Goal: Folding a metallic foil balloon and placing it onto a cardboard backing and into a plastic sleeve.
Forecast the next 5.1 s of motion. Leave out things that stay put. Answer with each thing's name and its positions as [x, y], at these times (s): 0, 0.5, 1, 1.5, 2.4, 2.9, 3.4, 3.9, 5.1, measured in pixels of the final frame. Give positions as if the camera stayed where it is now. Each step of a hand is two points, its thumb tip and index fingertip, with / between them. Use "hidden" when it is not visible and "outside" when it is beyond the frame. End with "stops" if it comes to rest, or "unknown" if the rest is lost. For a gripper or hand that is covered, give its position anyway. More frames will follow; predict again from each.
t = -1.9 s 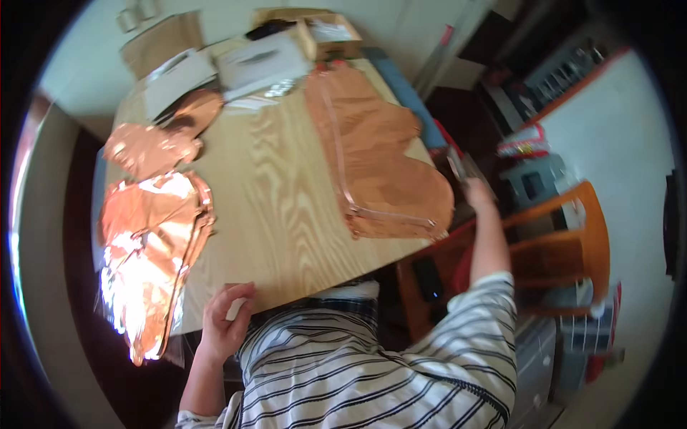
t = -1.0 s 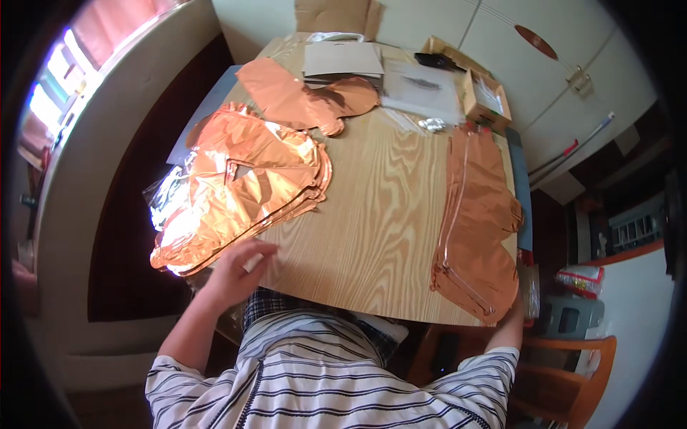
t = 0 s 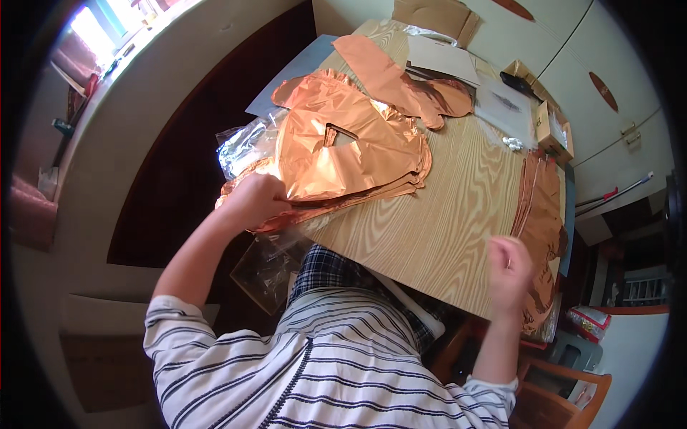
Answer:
copper foil letter A balloon: [338, 156] [343, 141] [364, 84] [397, 138] [443, 211] [381, 197] stops
copper foil letter F balloon: [542, 220] [542, 220] [542, 220] [542, 220] [542, 220] [532, 230] [531, 233] [602, 321] [447, 212]
left hand: [284, 211]/[279, 203] [304, 172]/[296, 151] [322, 199]/[303, 147] [319, 128]/[303, 131] [426, 208]/[445, 174] [469, 214]/[479, 188] [528, 210]/[535, 191] [523, 229]/[530, 194] [406, 169]/[412, 154]
right hand: [494, 244]/[495, 240] [312, 170]/[312, 168] [401, 58]/[407, 59] [435, 203]/[428, 200] [535, 204]/[535, 206] [530, 187]/[537, 196] [540, 189]/[541, 193] [629, 336]/[630, 333] [478, 171]/[479, 169]

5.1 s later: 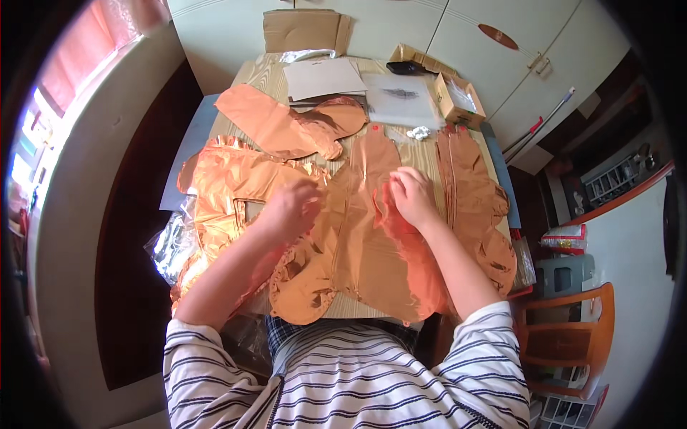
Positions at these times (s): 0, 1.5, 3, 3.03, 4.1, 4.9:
copper foil letter F balloon: [376, 231] [426, 223] stops
copper foil letter L balloon: [284, 127] [281, 123] [295, 119] [294, 112] [362, 94] [386, 226]
left hand: [321, 210]/[322, 193] [319, 156]/[331, 145] [285, 100]/[281, 102] [281, 96]/[278, 98] [331, 123]/[345, 104] [358, 288]/[361, 251]
right hand: [392, 178]/[392, 175] [326, 134]/[329, 134] [318, 144]/[332, 125] [319, 145]/[332, 124] [372, 65]/[374, 59] [429, 295]/[428, 282]

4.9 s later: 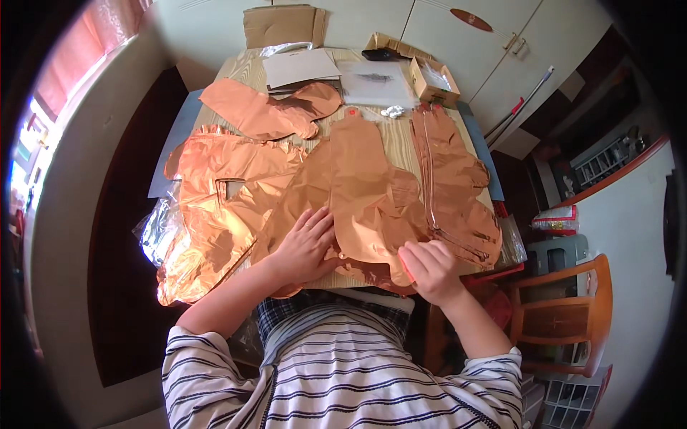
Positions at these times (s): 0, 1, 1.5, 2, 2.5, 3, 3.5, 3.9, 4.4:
left hand: [339, 260]/[340, 223] [331, 247]/[340, 218] [350, 236]/[358, 215] [366, 238]/[374, 222] [368, 240]/[387, 229] [355, 249]/[381, 225] [350, 252]/[380, 227] [356, 245]/[382, 226] [361, 240]/[382, 226]
right hand: [409, 261]/[406, 247] [393, 310]/[395, 296] [411, 285]/[400, 291] [416, 279]/[409, 287] [412, 275]/[414, 274] [378, 294]/[379, 284] [391, 261]/[392, 240] [387, 265]/[394, 235] [385, 266]/[392, 237]

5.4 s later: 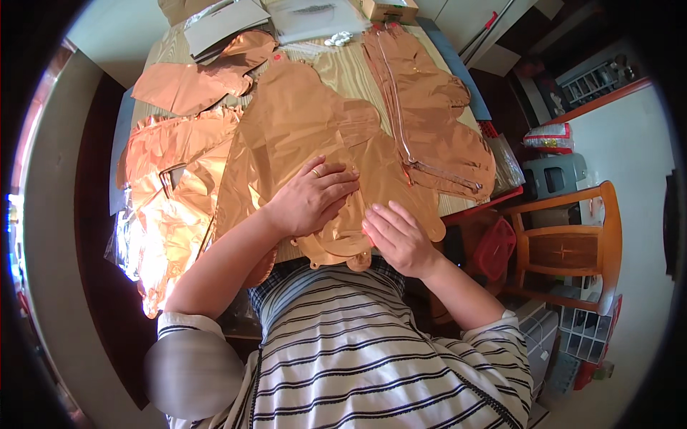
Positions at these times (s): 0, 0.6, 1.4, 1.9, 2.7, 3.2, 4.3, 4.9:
copper foil letter F balloon: [361, 123] [361, 123] [318, 126] [307, 127] [302, 133] stops
left hand: [343, 201]/[357, 183] [343, 200]/[355, 183] [342, 204]/[355, 186] [341, 202]/[356, 186] [305, 186]/[313, 168] [274, 203]/[273, 178] [275, 194]/[272, 172] [339, 186]/[329, 138]
right hand: [376, 240]/[370, 222] [379, 240]/[371, 215] [340, 108]/[338, 107] [336, 131]/[326, 114] [336, 134]/[327, 108] [339, 135]/[330, 109] [348, 137]/[339, 110] [350, 136]/[343, 108]

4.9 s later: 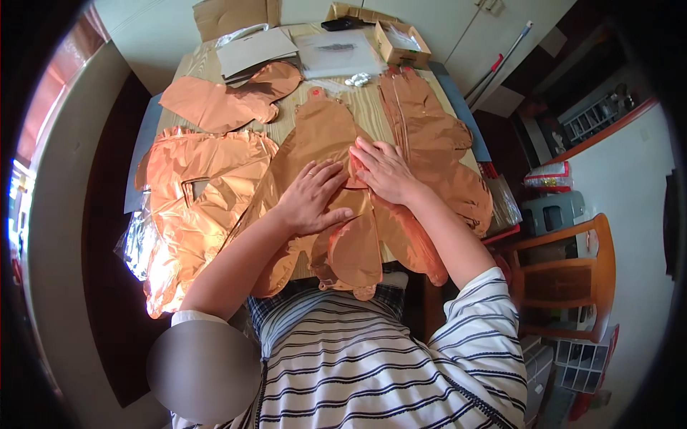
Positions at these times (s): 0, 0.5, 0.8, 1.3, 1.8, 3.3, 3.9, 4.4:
copper foil letter A balloon: [284, 177] [369, 199] [357, 204] [341, 204] [341, 204] [341, 204] [328, 198] [334, 197]
left hand: [350, 216]/[343, 172] [347, 221]/[345, 172] [340, 219]/[343, 171] [338, 217]/[341, 171] [330, 205]/[338, 170] [257, 300]/[261, 301] [336, 283]/[337, 276] [306, 215]/[304, 182]
right hand: [362, 172]/[358, 146] [442, 258]/[450, 272] [378, 266]/[390, 267] [370, 192]/[374, 167] unknown

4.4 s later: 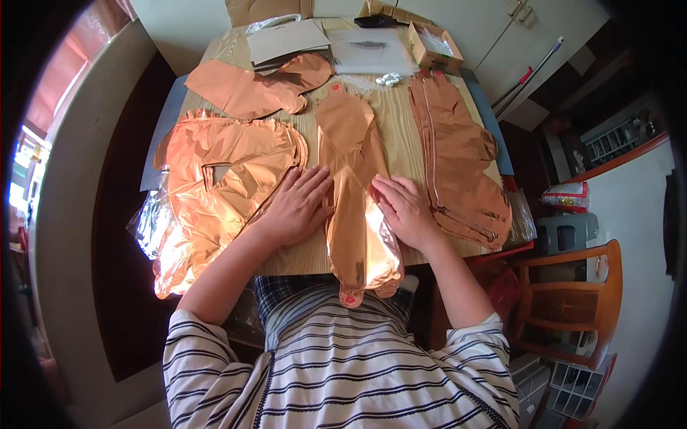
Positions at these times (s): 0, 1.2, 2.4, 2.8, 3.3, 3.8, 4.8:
cardboard backing card printed FALL: [288, 40] [288, 40] [288, 40] [289, 37] [291, 37] [388, 77] [366, 193]
left hand: [327, 209]/[327, 176] [322, 153]/[324, 137] [270, 66]/[265, 55] [263, 64]/[263, 63] [263, 61]/[261, 64] [330, 104]/[336, 93] [337, 267]/[336, 219]
right hand: [382, 204]/[376, 182] [334, 279]/[331, 243] [367, 223]/[365, 199] [369, 223]/[366, 200] [369, 222]/[365, 200] [397, 133]/[400, 116] [413, 260]/[403, 241]

